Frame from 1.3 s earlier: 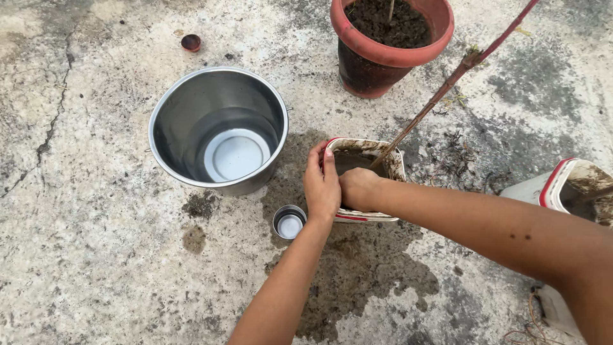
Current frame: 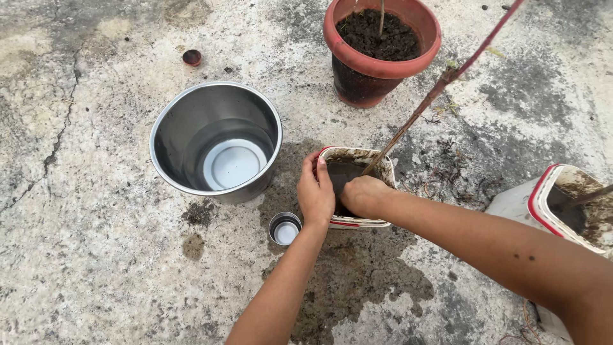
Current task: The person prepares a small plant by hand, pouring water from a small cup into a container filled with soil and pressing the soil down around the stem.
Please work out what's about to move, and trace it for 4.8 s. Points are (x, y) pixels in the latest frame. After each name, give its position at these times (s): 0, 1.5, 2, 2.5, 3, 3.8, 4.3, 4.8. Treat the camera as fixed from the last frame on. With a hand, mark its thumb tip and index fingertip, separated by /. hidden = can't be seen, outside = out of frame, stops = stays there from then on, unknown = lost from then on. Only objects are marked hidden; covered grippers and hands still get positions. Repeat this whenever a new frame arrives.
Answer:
black-handled knife: hidden hidden (393, 182) (381, 204) (379, 193) (377, 231) (334, 226) (346, 258)
left hand: (319, 160)/(319, 152) (316, 160)/(314, 154) (322, 157)/(317, 152) (352, 222)/(349, 219) (372, 230)/(375, 245) (366, 276)/(371, 285) (334, 272)/(344, 274) (333, 296)/(339, 299)
right hand: (351, 202)/(357, 206) (368, 198)/(374, 200) (405, 183)/(419, 184) (389, 217)/(383, 214) (374, 204)/(363, 208) (416, 125)/(419, 138) (389, 198)/(370, 186) (371, 189)/(365, 186)

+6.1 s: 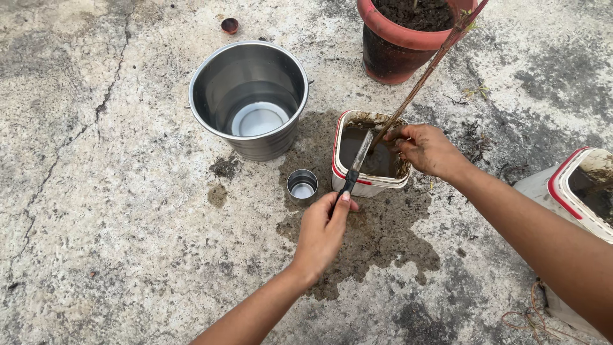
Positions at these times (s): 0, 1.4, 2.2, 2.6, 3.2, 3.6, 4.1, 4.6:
black-handled knife: (356, 167) (345, 153) (333, 160) (340, 153) (358, 148) (358, 151) (362, 142) (398, 153)
left hand: (347, 197)/(357, 212) (331, 155)/(330, 185) (308, 163)/(305, 187) (323, 160)/(325, 186) (366, 177)/(378, 193) (370, 186)/(379, 188) (383, 189)/(386, 191) (321, 148)/(321, 145)
right hand: (396, 148)/(386, 145) (385, 159)/(384, 147) (399, 145)/(398, 140) (389, 162)/(374, 149) (395, 152)/(390, 146) (377, 150)/(376, 160) (371, 173)/(373, 173) (430, 148)/(428, 151)

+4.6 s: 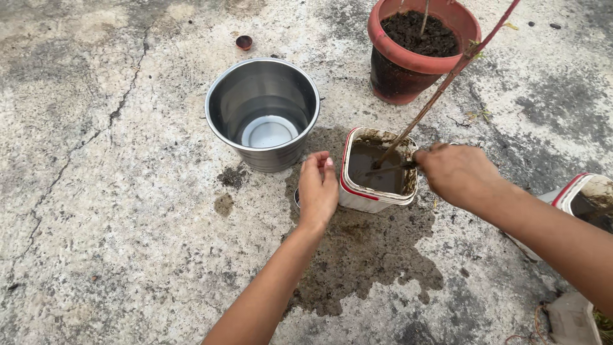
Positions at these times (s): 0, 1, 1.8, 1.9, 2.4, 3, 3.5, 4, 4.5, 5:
left hand: (328, 159)/(327, 155) (337, 144)/(346, 151) (335, 135)/(347, 139) (334, 136)/(344, 141) (333, 136)/(345, 139) (335, 136)/(346, 140) (333, 136)/(344, 141) (338, 142)/(348, 147) (335, 138)/(347, 141) (343, 141)/(346, 145)
right hand: (434, 164)/(432, 166) (374, 178)/(376, 180) (366, 171)/(370, 174) (380, 168)/(384, 170) (362, 169)/(365, 172) (392, 152)/(395, 150) (359, 166)/(364, 169) (382, 170)/(385, 168) (369, 173)/(371, 176) (376, 174)/(381, 176)

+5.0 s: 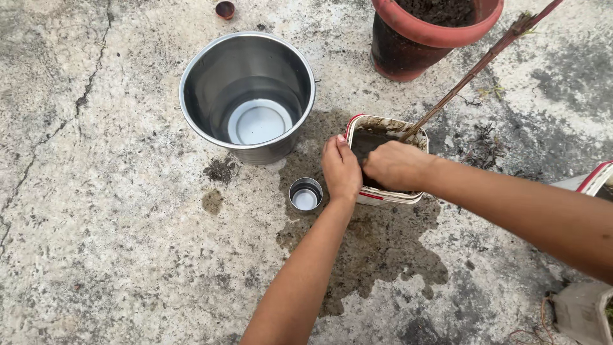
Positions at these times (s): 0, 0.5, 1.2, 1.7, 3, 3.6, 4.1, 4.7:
left hand: (340, 136)/(343, 139) (337, 134)/(343, 135) (342, 134)/(347, 141) (351, 128)/(349, 136) (349, 133)/(342, 138) (347, 130)/(342, 134) (349, 133)/(344, 137) (356, 131)/(340, 118)
right hand: (376, 174)/(382, 174) (367, 172)/(370, 172) (391, 164)/(406, 169) (366, 173)/(371, 174) (378, 183)/(386, 183) (397, 170)/(403, 173) (378, 178)/(386, 181) (427, 149)/(439, 158)

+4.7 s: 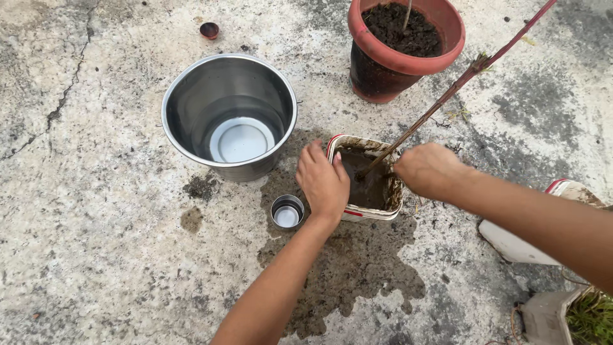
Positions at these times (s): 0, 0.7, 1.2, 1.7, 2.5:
black-handled knife: (391, 174) (385, 165) (381, 158) hidden hidden
small plant with a long reddish stem: (459, 83) (385, 102) (338, 97) (340, 88) (322, 86)
left hand: (340, 153)/(325, 140) (372, 158)/(369, 154) (354, 162)/(348, 151) (359, 161)/(352, 157) (359, 160)/(353, 159)
right hand: (409, 168)/(421, 178) (369, 167)/(373, 171) (404, 153)/(410, 155) (354, 173)/(356, 175) (366, 176)/(371, 179)

